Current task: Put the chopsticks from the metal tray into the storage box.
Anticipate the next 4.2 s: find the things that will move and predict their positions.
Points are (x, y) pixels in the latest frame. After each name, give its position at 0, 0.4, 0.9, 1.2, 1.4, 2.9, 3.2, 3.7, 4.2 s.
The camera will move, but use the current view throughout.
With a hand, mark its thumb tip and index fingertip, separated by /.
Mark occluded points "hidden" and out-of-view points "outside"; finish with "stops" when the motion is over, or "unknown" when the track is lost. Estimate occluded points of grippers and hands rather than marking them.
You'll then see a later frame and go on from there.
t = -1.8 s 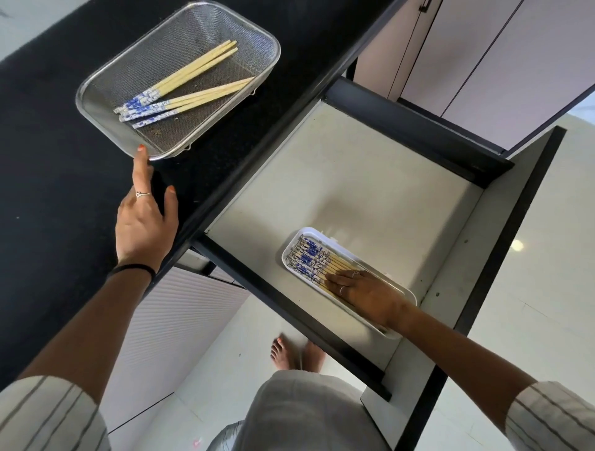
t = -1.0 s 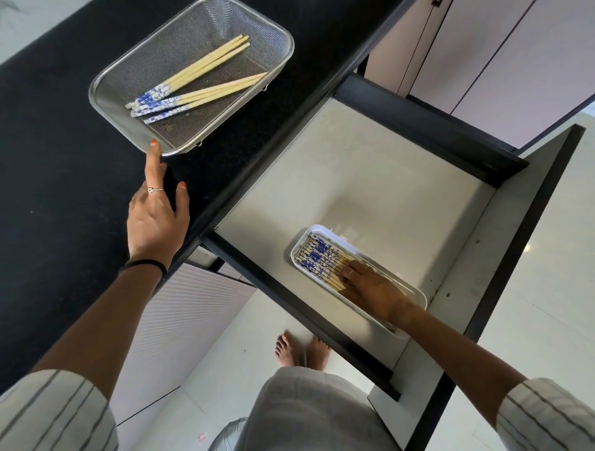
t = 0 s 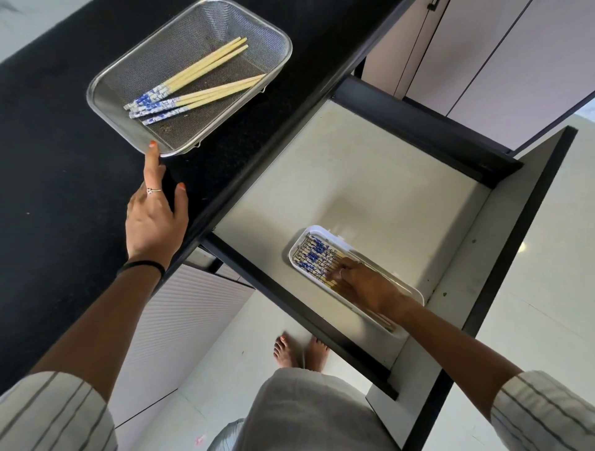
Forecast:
right hand: (337, 289)/(332, 279) (318, 273)/(320, 257) (322, 274)/(326, 271) (344, 278)/(342, 284) (347, 281)/(343, 281) (353, 284)/(341, 265) (352, 278)/(335, 260) (357, 280)/(340, 264) (354, 287)/(351, 271)

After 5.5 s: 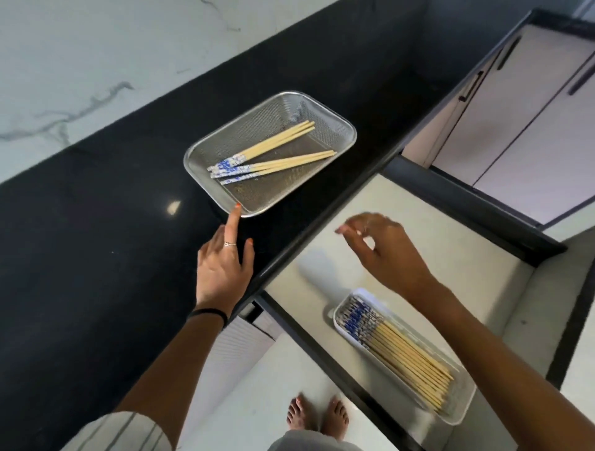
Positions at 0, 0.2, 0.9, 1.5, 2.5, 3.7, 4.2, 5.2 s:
bunch of blue-patterned wooden chopsticks: (274, 166) (274, 166) (280, 160) (339, 195) (393, 338) hidden hidden hidden
right hand: (343, 226)/(338, 230) (288, 167)/(285, 165) (281, 165)/(270, 160) (353, 216)/(341, 218) (407, 347)/(396, 333) (403, 350)/(395, 338) (394, 356)/(385, 336) (384, 354)/(380, 343)

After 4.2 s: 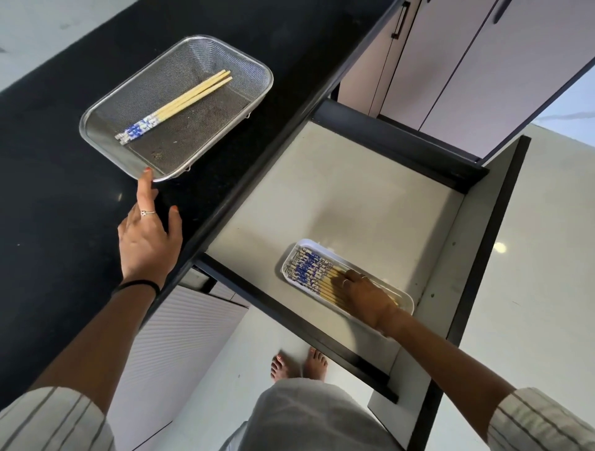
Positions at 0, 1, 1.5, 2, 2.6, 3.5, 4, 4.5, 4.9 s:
right hand: (344, 295)/(335, 279) (334, 296)/(332, 286) (330, 295)/(319, 288) (335, 294)/(329, 290) (326, 295)/(328, 295) (324, 229)/(314, 222) (214, 130)/(206, 122) (184, 122)/(172, 95) (191, 112)/(172, 103)

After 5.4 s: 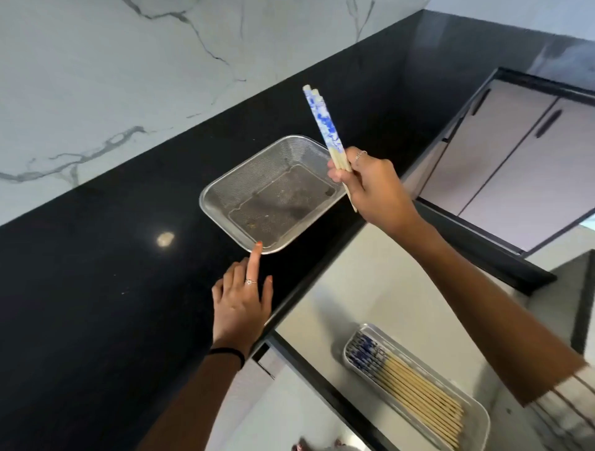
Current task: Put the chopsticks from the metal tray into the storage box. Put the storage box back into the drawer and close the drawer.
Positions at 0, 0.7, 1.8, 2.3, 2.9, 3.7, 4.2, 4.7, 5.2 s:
bunch of blue-patterned wooden chopsticks: (332, 142) (405, 374) hidden hidden hidden hidden hidden hidden hidden
left hand: (268, 279)/(252, 245) (263, 281)/(248, 245) (261, 280)/(247, 244) (260, 281)/(246, 244) (261, 282)/(248, 244) (259, 283)/(244, 247) (353, 387)/(323, 356) outside/(404, 432) outside
right hand: (337, 168)/(336, 165) (420, 377)/(408, 367) (410, 378)/(403, 361) (391, 395)/(388, 373) (404, 411)/(390, 382) (400, 401)/(397, 384) (431, 402)/(404, 375) (461, 443)/(463, 437) outside/(487, 425)

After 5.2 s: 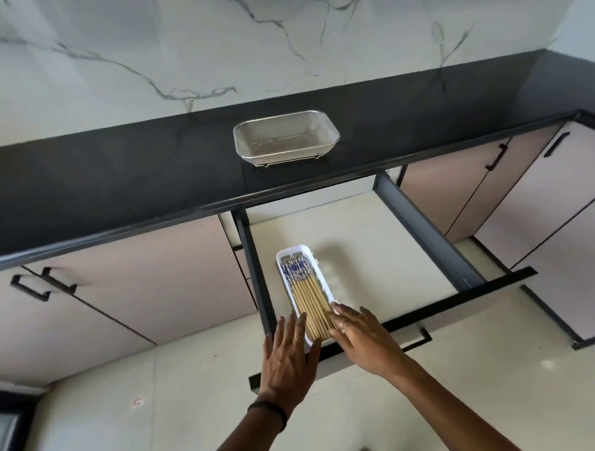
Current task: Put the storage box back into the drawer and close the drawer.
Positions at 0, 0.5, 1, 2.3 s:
kitchen drawer with black edges: (355, 267) (352, 265) (337, 233) (315, 227)
left hand: (317, 345)/(300, 307) (338, 341)/(311, 314) (320, 288)/(288, 263) (246, 210)/(254, 178)
right hand: (331, 327)/(326, 311) (361, 328)/(359, 319) (331, 278)/(336, 274) (284, 213)/(297, 200)

